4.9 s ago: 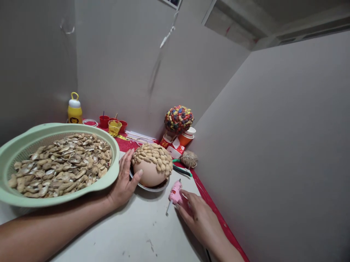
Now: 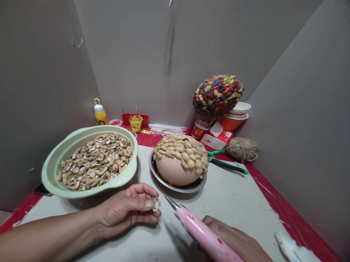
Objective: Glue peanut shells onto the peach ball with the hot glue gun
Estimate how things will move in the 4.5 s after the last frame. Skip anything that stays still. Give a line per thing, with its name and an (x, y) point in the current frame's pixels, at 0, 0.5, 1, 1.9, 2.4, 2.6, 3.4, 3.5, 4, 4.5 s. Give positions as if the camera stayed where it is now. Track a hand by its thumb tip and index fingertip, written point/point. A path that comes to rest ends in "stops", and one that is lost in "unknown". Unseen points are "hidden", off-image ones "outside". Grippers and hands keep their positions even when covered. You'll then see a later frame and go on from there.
pink hot glue gun: hidden hidden (185, 235) (186, 239) (187, 238) (187, 238) (187, 239) (187, 240) (187, 241) (186, 243)
peanut shell half: (156, 205) (151, 201) (151, 202) (151, 202) (151, 203) (152, 203) (152, 201) (152, 201) (151, 199) (151, 197)
left hand: (155, 206)/(155, 196) (150, 202)/(151, 193) (152, 203)/(152, 191) (152, 204)/(151, 191) (153, 205)/(152, 191) (152, 205)/(152, 190) (151, 203)/(151, 188) (151, 202)/(150, 187) (151, 199)/(150, 184) (150, 198)/(149, 183)

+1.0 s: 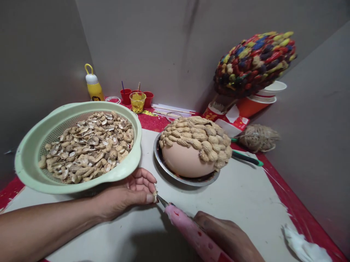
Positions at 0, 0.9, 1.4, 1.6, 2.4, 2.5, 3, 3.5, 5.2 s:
left hand: (157, 200)/(155, 183) (157, 200)/(155, 183) (157, 201)/(156, 183) (157, 201)/(155, 182) (155, 199)/(154, 179) (155, 198)/(154, 178) (156, 195)/(154, 176) (155, 194)/(153, 174) (158, 196)/(155, 177)
right hand: (194, 236)/(199, 246) (190, 242)/(200, 251) (192, 245)/(208, 253) (192, 238)/(210, 253) (192, 242)/(209, 253) (190, 241)/(207, 254) (189, 242)/(211, 253) (183, 239)/(205, 255) (181, 243)/(207, 255)

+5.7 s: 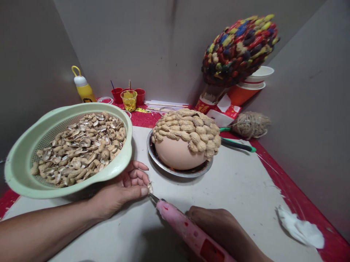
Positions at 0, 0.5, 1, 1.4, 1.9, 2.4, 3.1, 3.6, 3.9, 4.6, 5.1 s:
pink hot glue gun: (186, 231) (186, 230) (185, 230) (186, 228) (186, 225) (291, 261) (228, 188) (238, 192) stops
peanut shell half: (150, 188) (149, 186) (149, 187) (149, 186) (149, 187) (149, 205) hidden (178, 159) hidden hidden hidden
left hand: (149, 189)/(147, 171) (149, 187)/(146, 168) (149, 188)/(146, 169) (148, 185)/(146, 168) (148, 186)/(146, 168) (150, 206)/(144, 189) unknown

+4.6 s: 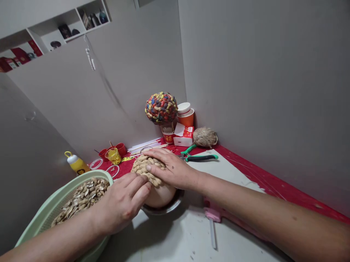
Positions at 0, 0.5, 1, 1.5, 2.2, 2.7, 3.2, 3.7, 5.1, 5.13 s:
left hand: (146, 193)/(152, 189) (147, 195)/(152, 190) (138, 191)/(147, 181) (144, 171)/(144, 151) (148, 172)/(147, 154) (148, 173)/(148, 155) (148, 173)/(148, 156) (148, 172)/(148, 156) stops
right hand: (148, 167)/(142, 154) (148, 168)/(142, 154) (149, 168)/(143, 154) (149, 190)/(143, 191) (147, 190)/(145, 191) (152, 193)/(146, 191) stops

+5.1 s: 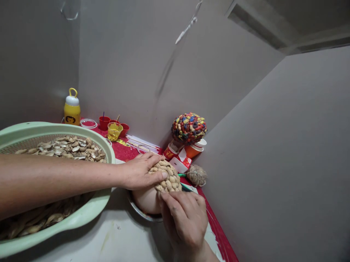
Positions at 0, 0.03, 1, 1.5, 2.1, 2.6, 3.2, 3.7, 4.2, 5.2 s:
pink hot glue gun: hidden hidden (188, 242) (188, 242) (188, 242) (188, 242) (188, 242) (188, 242) (188, 242) (227, 261)
left hand: (168, 175)/(165, 158) (168, 174)/(164, 158) (162, 189)/(170, 155) (164, 188)/(172, 158) (160, 193)/(171, 159) (160, 189)/(170, 160) (160, 188)/(170, 159) (166, 179)/(163, 146) unknown
right hand: (166, 198)/(162, 195) (166, 199)/(163, 196) (171, 187)/(178, 164) (171, 187)/(177, 164) (169, 188)/(174, 164) (169, 188)/(174, 164) (169, 189)/(174, 164) (171, 185)/(175, 161) (222, 247)/(208, 247) outside/(230, 246)

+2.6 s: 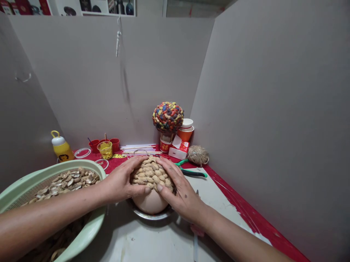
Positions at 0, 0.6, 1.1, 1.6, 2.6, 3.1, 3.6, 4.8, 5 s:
pink hot glue gun: (197, 231) (197, 231) (197, 231) (197, 231) (228, 234) (244, 212) (223, 190) (204, 189) (201, 188)
peach ball partly covered in peanut shells: (150, 185) (151, 185) (150, 185) (147, 191) stops
left hand: (149, 189)/(151, 158) (149, 189)/(151, 158) (140, 179)/(136, 150) unknown
right hand: (160, 184)/(156, 161) (160, 185)/(156, 161) (159, 181)/(157, 157) (206, 222)/(201, 227) (238, 246)/(232, 218) (215, 198)/(209, 206) (204, 182)/(200, 188) (191, 185)/(185, 181) (187, 186)/(181, 182)

